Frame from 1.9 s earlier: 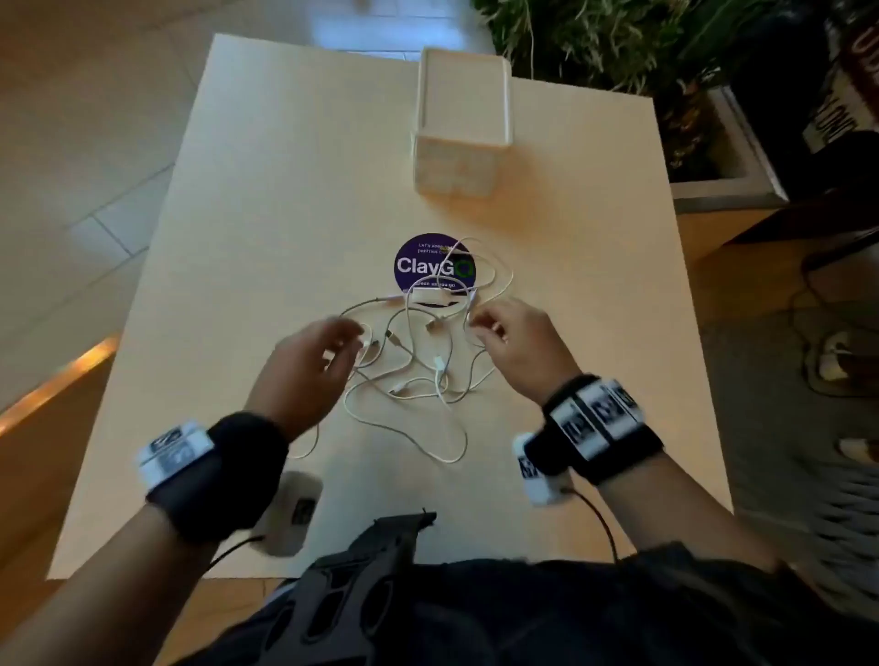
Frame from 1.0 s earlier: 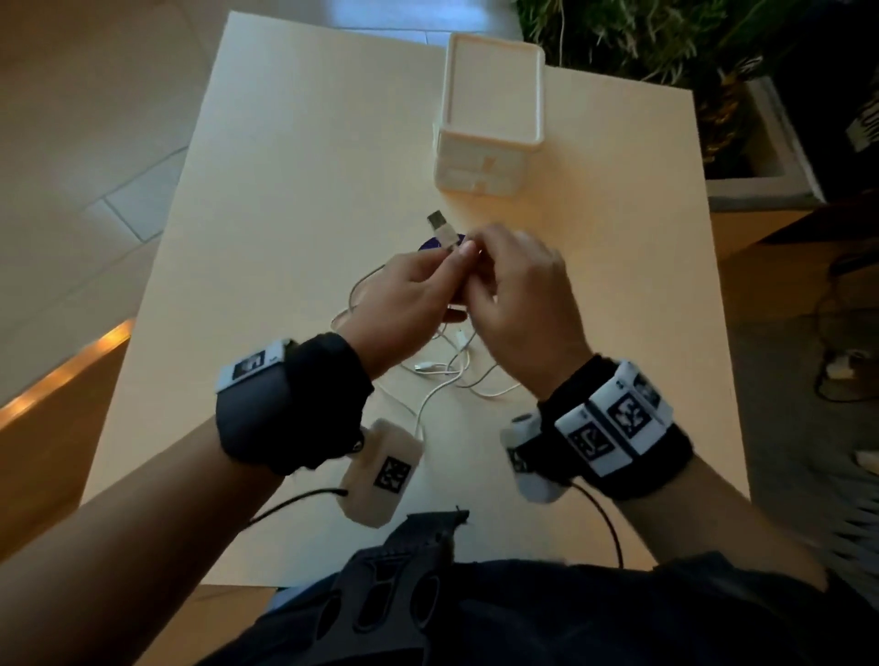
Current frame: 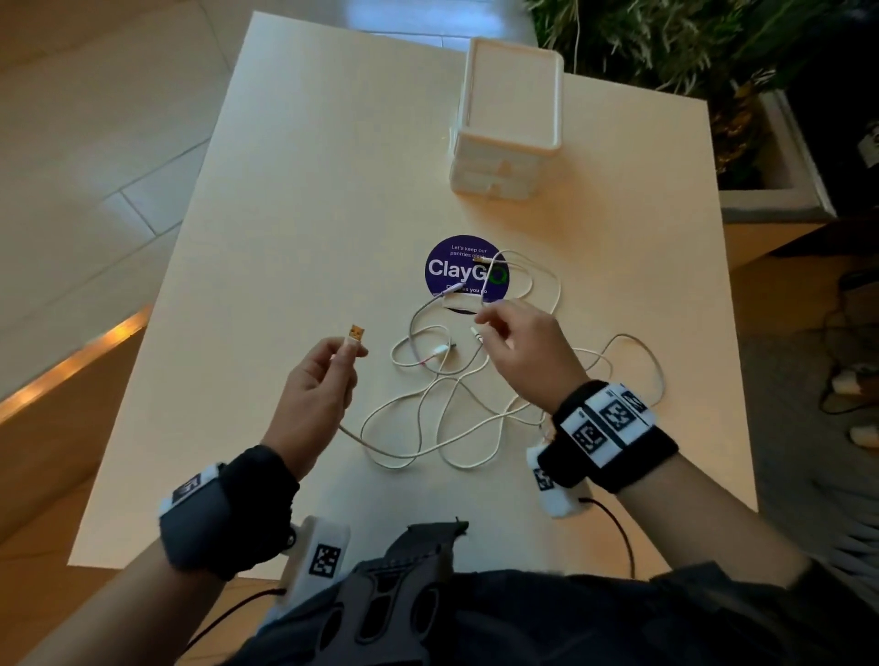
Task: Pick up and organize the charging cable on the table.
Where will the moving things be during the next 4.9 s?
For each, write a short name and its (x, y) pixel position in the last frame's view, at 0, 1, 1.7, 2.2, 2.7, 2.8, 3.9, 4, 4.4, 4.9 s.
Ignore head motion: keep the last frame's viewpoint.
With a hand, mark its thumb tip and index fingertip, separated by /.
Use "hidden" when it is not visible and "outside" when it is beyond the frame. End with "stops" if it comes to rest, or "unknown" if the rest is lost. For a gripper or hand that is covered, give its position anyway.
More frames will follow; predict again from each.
bunch of white charging cables: (460, 378) (451, 375) (460, 345) (455, 344) (450, 340) (449, 337) (451, 339) (446, 339) (454, 325) (457, 336)
left hand: (348, 343)/(366, 358) (375, 317)/(390, 335) (399, 304)/(416, 308) (397, 312)/(413, 324) (411, 337)/(434, 345) (414, 335)/(432, 342) (373, 320)/(390, 332) (367, 310)/(382, 316) (380, 300)/(400, 308) (376, 312)/(393, 317)
right hand: (484, 325)/(474, 318) (438, 318)/(437, 326) (483, 367)/(486, 372) (463, 337)/(462, 334) (421, 348)/(421, 331) (426, 340)/(419, 330) (503, 261)/(504, 246) (496, 267)/(494, 261) (411, 366)/(417, 369) (472, 347)/(469, 346)

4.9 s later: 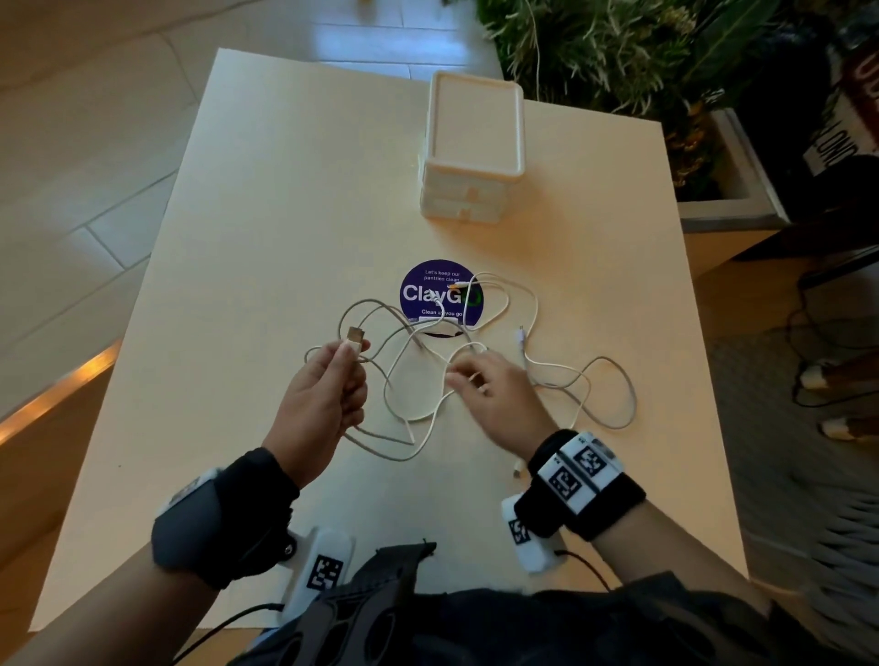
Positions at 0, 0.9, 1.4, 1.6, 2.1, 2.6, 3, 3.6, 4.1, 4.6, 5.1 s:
bunch of white charging cables: (433, 364) (405, 363) (403, 367) (410, 354) (419, 362) (418, 369) (419, 366) (404, 354) (414, 363) (409, 364) (406, 370)
left hand: (349, 345)/(367, 349) (341, 366)/(359, 376) (349, 338)/(370, 348) (390, 321)/(414, 334) (375, 348)/(401, 373) (358, 347)/(364, 358) (357, 324)/(366, 334) (416, 311)/(428, 320) (417, 341)/(426, 363) (413, 343)/(427, 351) (405, 328)/(411, 366)
right hand: (448, 374)/(446, 371) (475, 276)/(472, 275) (446, 304)/(444, 299) (421, 335)/(413, 326) (394, 396)/(397, 365) (494, 379)/(503, 379) (514, 414)/(520, 406) (412, 344)/(404, 342) (409, 331)/(406, 302) (395, 340)/(405, 332) (409, 328)/(394, 305)

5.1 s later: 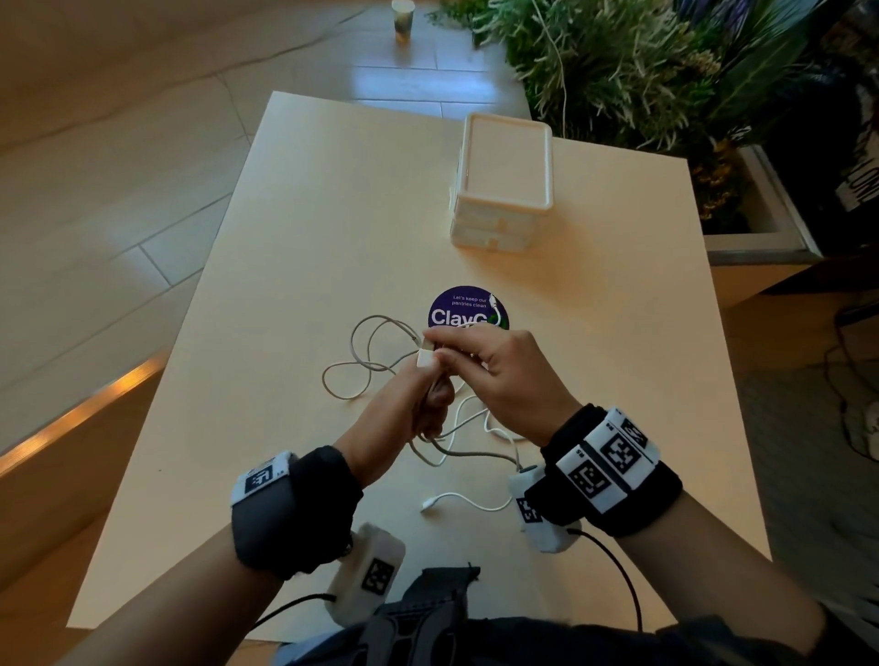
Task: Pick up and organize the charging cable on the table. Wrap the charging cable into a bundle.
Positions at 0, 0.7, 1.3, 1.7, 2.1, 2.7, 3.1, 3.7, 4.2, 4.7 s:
bunch of white charging cables: (437, 391) (430, 400) (437, 392) (433, 377) (439, 375) (476, 397) (466, 390) (423, 377) (428, 390) (413, 396)
left hand: (437, 351)/(442, 388) (299, 245)/(343, 256) (238, 254)/(282, 263) (201, 262)/(247, 267) (288, 268)/(297, 284) (497, 418)/(475, 356) (475, 384)/(456, 356) (405, 403)/(392, 381) (414, 408)/(398, 383) (391, 404)/(377, 378)
right hand: (441, 351)/(428, 329) (450, 424)/(443, 430) (536, 433)/(537, 442) (557, 409)/(554, 414) (569, 374)/(558, 389) (489, 392)/(487, 404) (499, 377)/(492, 381) (588, 335)/(586, 338) (582, 406)/(577, 323) (490, 419)/(494, 415)

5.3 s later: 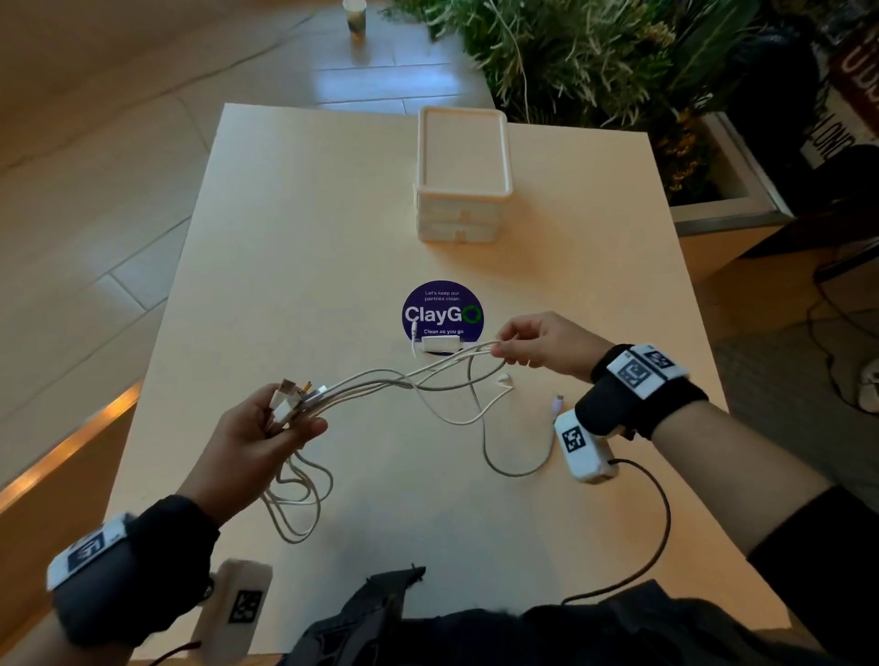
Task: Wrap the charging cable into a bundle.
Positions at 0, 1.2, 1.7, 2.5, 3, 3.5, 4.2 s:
left hand: (325, 424)/(314, 411) (307, 407)/(305, 386) (298, 412)/(295, 401) (319, 422)/(311, 409) (302, 421)/(293, 417) (316, 415)/(312, 402) (290, 409)/(288, 401)
right hand: (492, 349)/(496, 355) (475, 387)/(473, 391) (505, 355)/(503, 366) (536, 334)/(541, 332) (562, 333)/(561, 325) (555, 311)/(551, 312) (511, 328)/(493, 336)

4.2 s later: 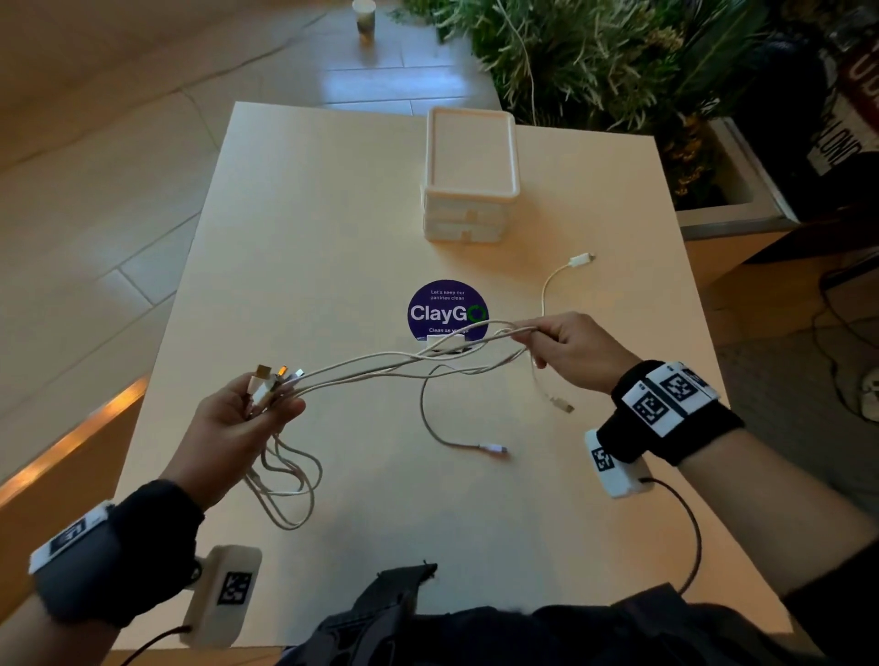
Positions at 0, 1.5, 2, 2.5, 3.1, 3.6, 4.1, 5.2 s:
bunch of white charging cables: (378, 373) (377, 382) (375, 387) (375, 389) (365, 392) (366, 399) (360, 388) (365, 392)
left hand: (296, 403)/(295, 395) (309, 413)/(306, 411) (292, 415)/(289, 411) (298, 419)/(298, 411) (283, 412)/(285, 398) (295, 419)/(299, 404) (303, 396)/(300, 389) (288, 419)/(288, 415)
right hand: (517, 327)/(498, 334) (506, 367)/(510, 373) (526, 355)/(516, 364) (523, 345)/(521, 360) (515, 375)/(507, 374) (538, 355)/(537, 354) (438, 463)/(419, 413) (585, 317)/(585, 331)

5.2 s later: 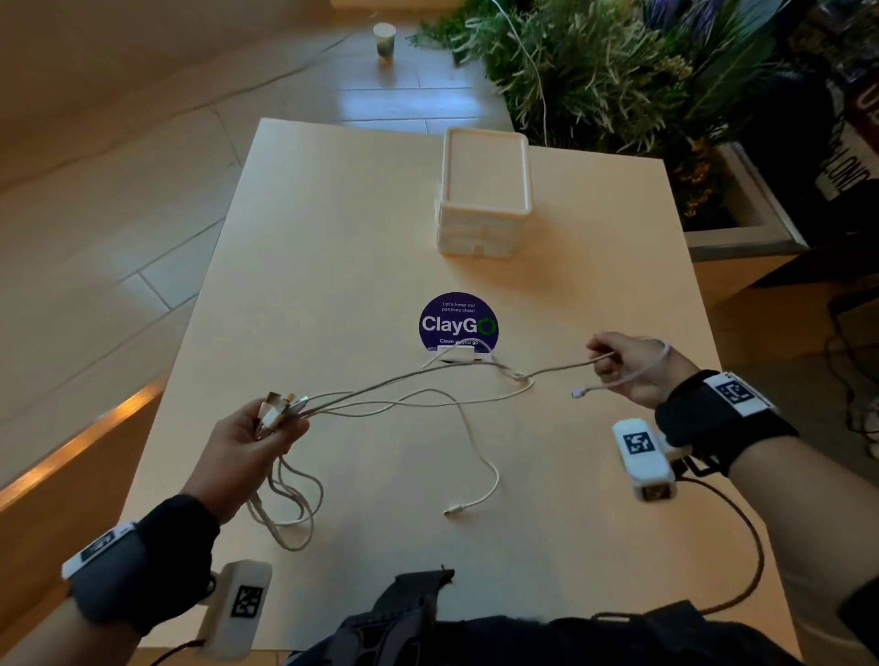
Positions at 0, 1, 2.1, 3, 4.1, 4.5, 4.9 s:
bunch of white charging cables: (378, 398) (375, 400) (382, 417) (379, 418) (407, 445) (407, 444) (389, 421)
left hand: (302, 422)/(302, 419) (311, 416)/(314, 409) (352, 437)/(350, 433) (351, 433)/(354, 423) (387, 482)/(379, 476) (384, 472)/(377, 467) (347, 447)/(336, 446)
right hand: (594, 332)/(594, 345) (512, 483)/(529, 489) (461, 385)/(454, 373) (446, 410)/(438, 376) (440, 388)/(429, 367) (441, 379)/(455, 362) (493, 366)/(492, 370)

